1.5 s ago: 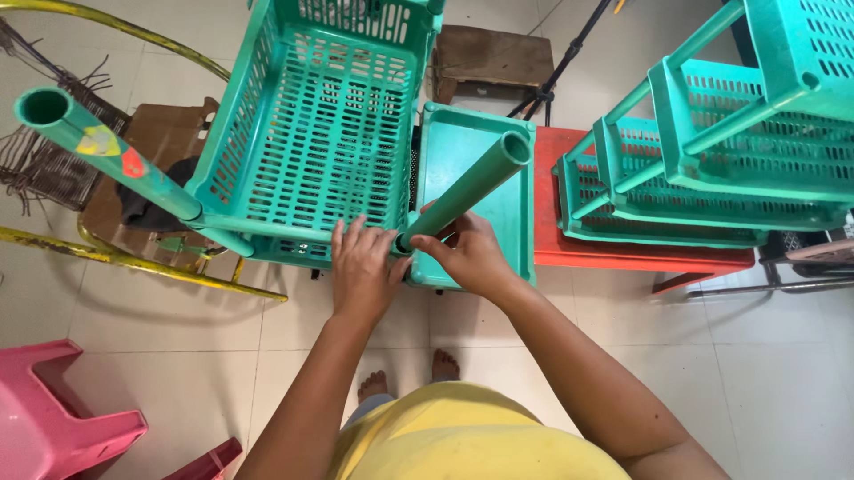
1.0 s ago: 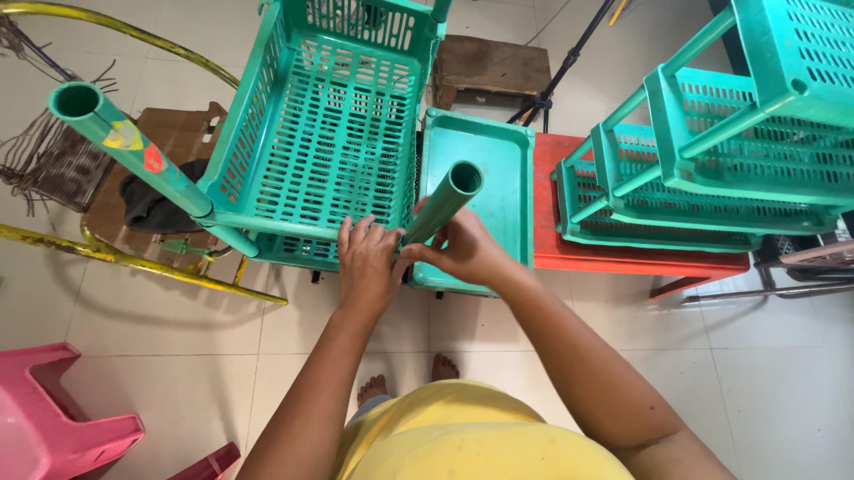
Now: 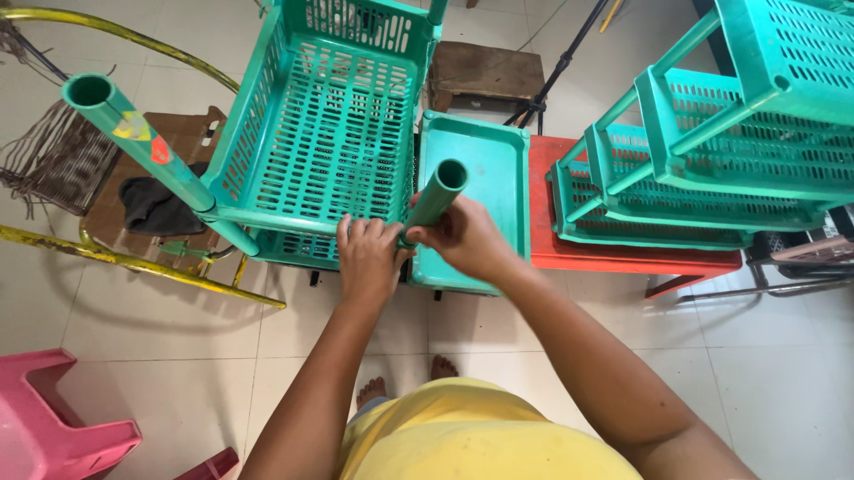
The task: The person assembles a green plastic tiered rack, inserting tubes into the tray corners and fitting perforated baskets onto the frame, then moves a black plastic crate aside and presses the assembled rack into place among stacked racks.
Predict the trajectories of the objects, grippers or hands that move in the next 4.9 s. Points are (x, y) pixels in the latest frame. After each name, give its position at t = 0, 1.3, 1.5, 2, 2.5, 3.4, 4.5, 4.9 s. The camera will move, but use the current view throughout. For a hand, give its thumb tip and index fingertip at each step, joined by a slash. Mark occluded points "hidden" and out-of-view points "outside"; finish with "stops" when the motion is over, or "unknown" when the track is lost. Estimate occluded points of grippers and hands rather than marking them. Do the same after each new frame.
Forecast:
green plastic tube: (435, 201) (443, 184) (451, 176) (452, 183) (443, 183) (444, 191) (431, 215) (431, 215)
green perforated basket rack: (328, 140) (321, 140) (324, 139) (320, 139) (323, 140) (328, 144) (329, 166) (329, 166)
left hand: (411, 252)/(400, 225) (427, 241)/(413, 217) (427, 242)/(414, 219) (427, 241)/(414, 218) (426, 241)/(413, 219) (426, 245)/(413, 221) (433, 282)/(412, 286) (430, 282)/(405, 287)
right hand: (408, 233)/(412, 204) (409, 174)/(430, 171) (421, 155)/(454, 150) (419, 174)/(442, 179) (403, 187)/(430, 184) (406, 215)/(434, 172) (526, 279)/(536, 277) (531, 285)/(534, 280)

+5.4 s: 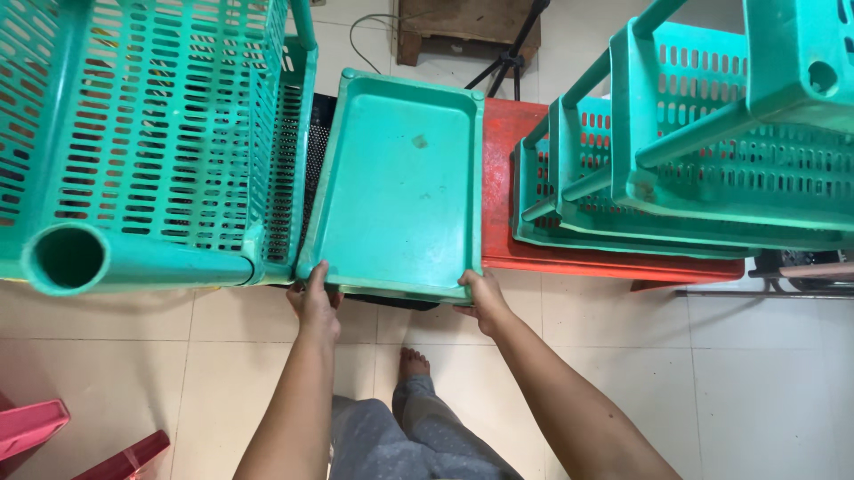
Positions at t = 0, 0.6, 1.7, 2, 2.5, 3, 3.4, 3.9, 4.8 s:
solid green plastic tray: (399, 189) (419, 180) (513, 216) (477, 119) hidden hidden hidden hidden hidden
left hand: (323, 264)/(304, 274) (333, 266)/(318, 259) (447, 426)/(329, 329) unknown
right hand: (462, 280)/(467, 272) (486, 285)/(486, 274) (558, 327)/(519, 311) (573, 302)/(537, 300) outside unknown

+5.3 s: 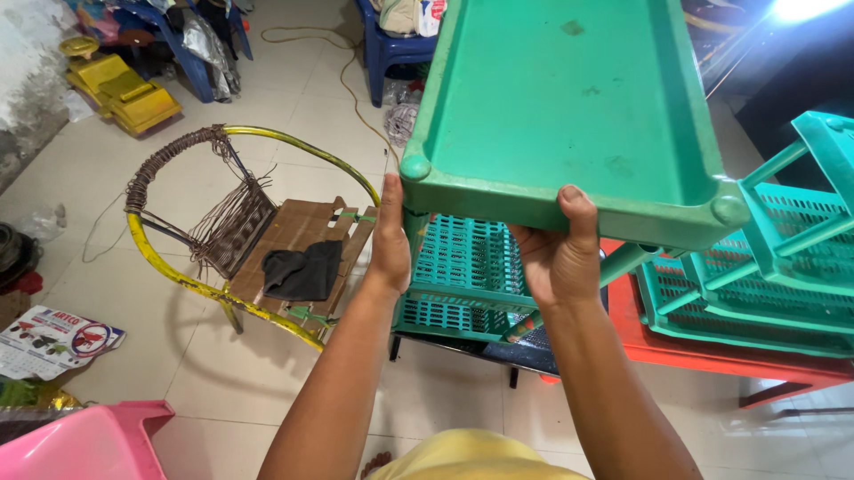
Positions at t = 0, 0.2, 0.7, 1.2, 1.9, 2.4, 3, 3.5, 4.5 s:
green plastic tube: (618, 264) (618, 264) (618, 264) (618, 264) (618, 264) (618, 264) (618, 264) (618, 264) (607, 290)
solid green plastic tray: (567, 96) (558, 109) (554, 106) (548, 108) (545, 104) (551, 104) (568, 100) (592, 100) (595, 105)
left hand: (386, 178)/(427, 193) (400, 178)/(435, 187) (408, 172)/(434, 193) (405, 175)/(431, 189) (372, 180)/(430, 184) (377, 182)/(412, 152) (374, 215)/(402, 206) (674, 228)/(667, 182) (673, 236)/(663, 213)
right hand: (570, 189)/(551, 189) (568, 194)/(550, 194) (568, 193)/(548, 193) (561, 196)/(540, 198) (469, 178)/(452, 126) (385, 196)/(374, 134) (488, 197)/(488, 136) (746, 217)/(737, 194) (611, 246)/(626, 232)

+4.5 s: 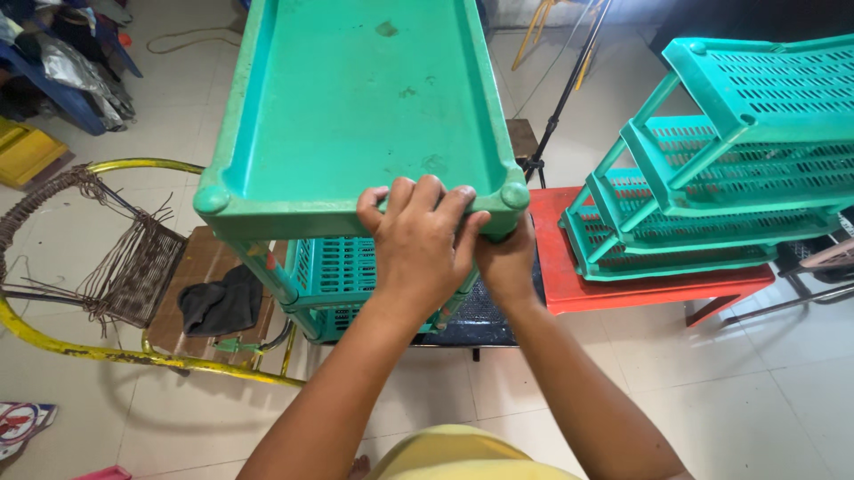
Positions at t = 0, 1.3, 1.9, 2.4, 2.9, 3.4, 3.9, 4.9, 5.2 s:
solid green plastic tray: (367, 93) (366, 97) (356, 94) (318, 115) (325, 114) (333, 114) (360, 102) stops
green perforated basket rack: (347, 273) (347, 273) (347, 273) (347, 273) (347, 273) (347, 273) (347, 273) (330, 267) (328, 268)
left hand: (481, 217)/(468, 194) (485, 219)/(472, 195) (479, 218)/(471, 188) (213, 206)/(152, 162) (213, 207)/(221, 216) (208, 207)/(217, 215) (232, 292)/(226, 261) (302, 307)/(295, 292) (300, 310)/(294, 298)
right hand: (464, 225)/(476, 206) (463, 225)/(467, 203) (461, 268)/(506, 265) (277, 306)/(285, 259) (215, 301)/(220, 253) (216, 288)/(238, 242) (234, 305)/(248, 293) (220, 262)/(245, 262) (216, 261)/(236, 250)

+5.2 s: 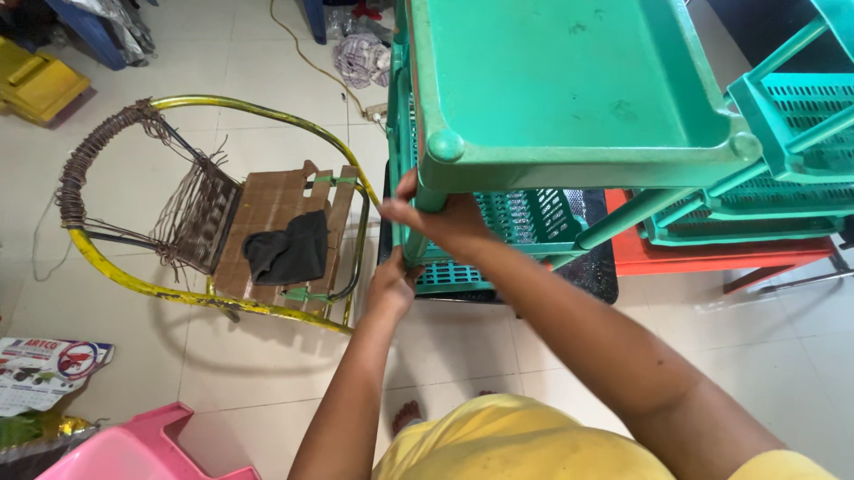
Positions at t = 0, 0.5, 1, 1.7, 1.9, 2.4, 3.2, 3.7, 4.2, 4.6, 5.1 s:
green plastic tube: (627, 217) (627, 217) (627, 217) (633, 214) (632, 215) (641, 216) (637, 273) (605, 284) (447, 242) (414, 214) (394, 183)
solid green plastic tray: (563, 47) (563, 47) (563, 47) (535, 48) (531, 51) (537, 49) (573, 92) (601, 79) (577, 39) (572, 32) (591, 41)
green perforated basket rack: (491, 227) (489, 225) (508, 231) (545, 232) (540, 231) (540, 231) (563, 244) (613, 220) (557, 204) (535, 201) (528, 208)
left hand: (417, 267)/(409, 254) (417, 267)/(408, 255) (422, 283)/(388, 264) (598, 255)/(571, 242) (594, 256)/(570, 241) (593, 256)/(567, 242) (582, 297)/(563, 256) (550, 278)/(521, 264) (485, 257)/(444, 251) (452, 239)/(436, 224) (428, 207)/(410, 205)
right hand: (390, 212)/(407, 201) (392, 203)/(416, 194) (466, 252)/(489, 209) (616, 193)/(619, 185) (621, 203)/(623, 189) (626, 204)/(631, 194) (616, 273)/(614, 246) (599, 310)/(601, 264) (568, 260)/(569, 223) (554, 248)/(558, 206) (548, 250)/(555, 212)

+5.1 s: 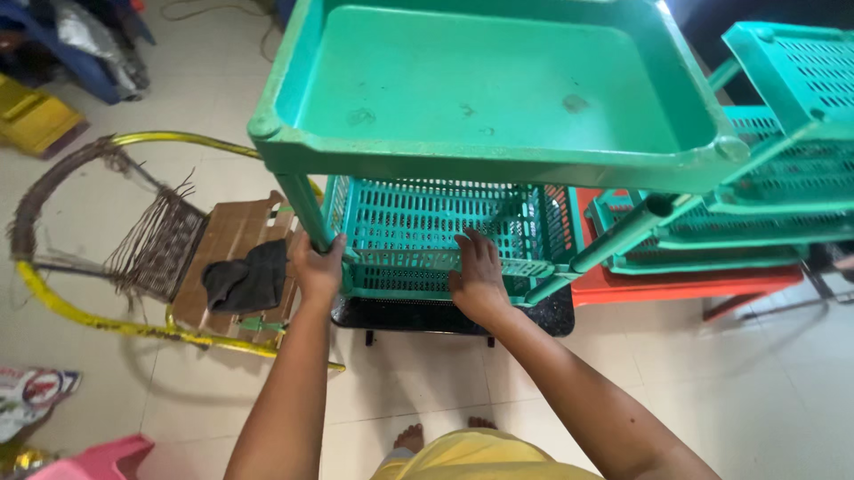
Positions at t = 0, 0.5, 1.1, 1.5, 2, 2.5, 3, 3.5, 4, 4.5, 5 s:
green plastic tube: (306, 211) (323, 208) stops
solid green plastic tray: (478, 77) (491, 76) (505, 73) (503, 74) (506, 80) (504, 85) (501, 103) (504, 104) (502, 108) (506, 109) (501, 114)
green perforated basket rack: (440, 233) (464, 236) stops
left hand: (344, 233)/(329, 232) (443, 256)/(412, 238) (692, 208)/(665, 180) (681, 207)/(656, 176) (676, 204)/(654, 173) (651, 188)/(624, 170) (639, 194)/(618, 163) (645, 205)/(623, 173) (639, 214)/(623, 181) (639, 201)/(617, 173) (642, 193)/(612, 177)
right hand: (457, 274)/(460, 237) (657, 247)/(677, 240) (738, 176)/(737, 148) (716, 183)/(724, 166) (712, 186)/(723, 165) (684, 165)/(692, 157) (680, 174)/(690, 163) (680, 176)/(691, 165) (684, 182)/(692, 170) stops

